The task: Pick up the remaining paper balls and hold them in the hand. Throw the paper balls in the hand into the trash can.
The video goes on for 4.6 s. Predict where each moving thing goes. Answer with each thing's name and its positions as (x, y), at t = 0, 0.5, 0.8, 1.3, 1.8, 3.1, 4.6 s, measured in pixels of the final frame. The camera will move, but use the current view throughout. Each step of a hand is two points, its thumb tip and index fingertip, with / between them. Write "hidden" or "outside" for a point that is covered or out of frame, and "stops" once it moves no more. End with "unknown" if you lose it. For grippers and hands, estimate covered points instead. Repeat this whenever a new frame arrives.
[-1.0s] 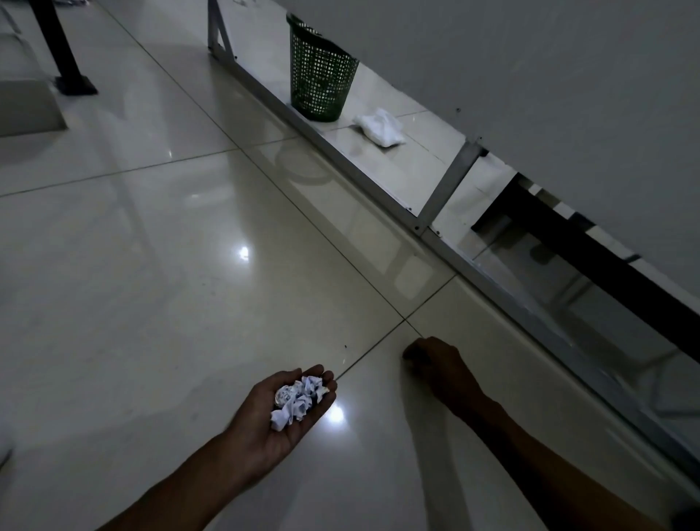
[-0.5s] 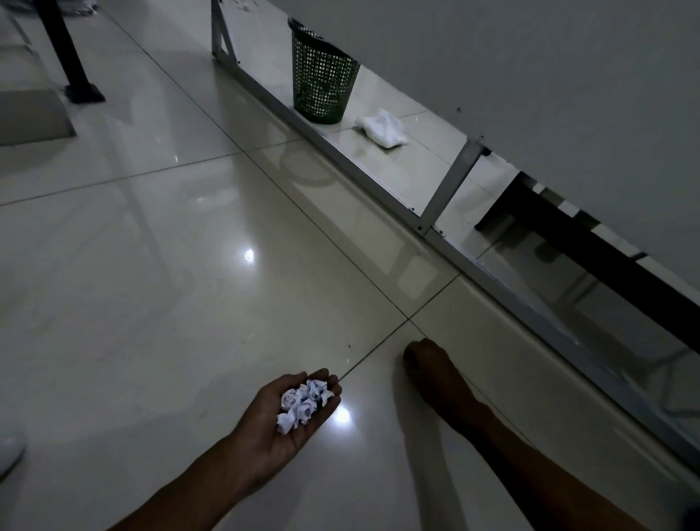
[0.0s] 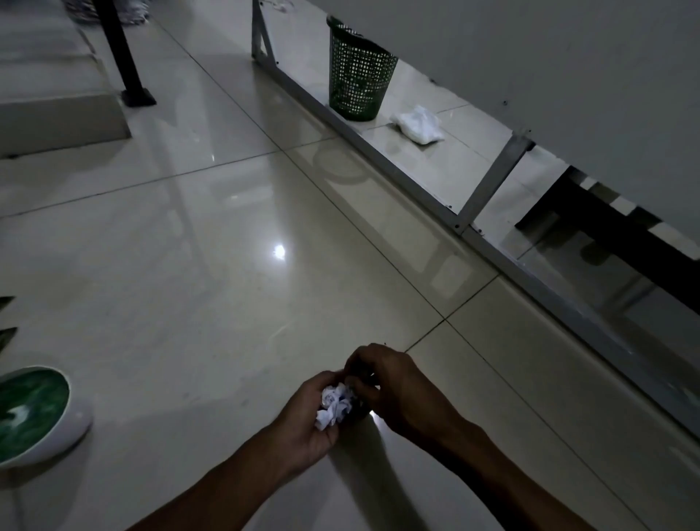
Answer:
bunch of crumpled white paper balls: (335, 405) (339, 401) (328, 401) (324, 390) (329, 376) outside hidden
left hand: (334, 389)/(358, 390) (340, 376)/(366, 383) (332, 381)/(356, 384) (331, 369)/(354, 373) (336, 353)/(356, 357) outside outside
right hand: (350, 370)/(344, 365) (365, 358)/(350, 356) (398, 360)/(392, 353) (391, 359)/(384, 355) (349, 346)/(344, 351) outside outside

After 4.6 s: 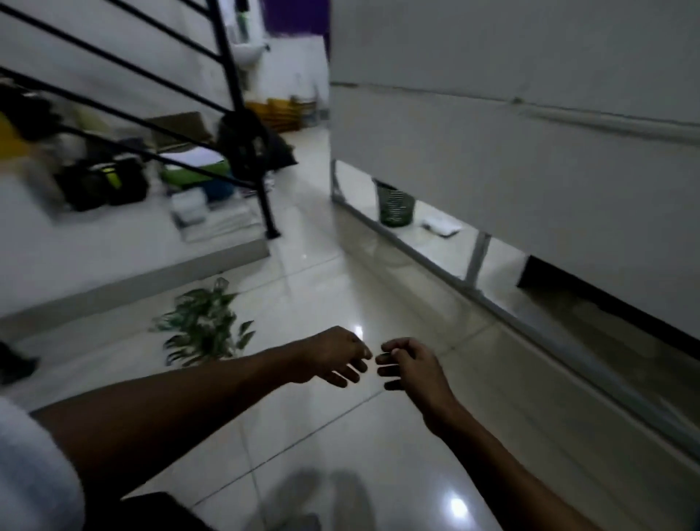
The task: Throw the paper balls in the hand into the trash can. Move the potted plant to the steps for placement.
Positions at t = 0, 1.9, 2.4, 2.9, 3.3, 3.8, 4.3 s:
striped-leaf plant in white pot: (205, 328) hidden hidden (73, 280) (48, 293) (88, 279) (84, 277)

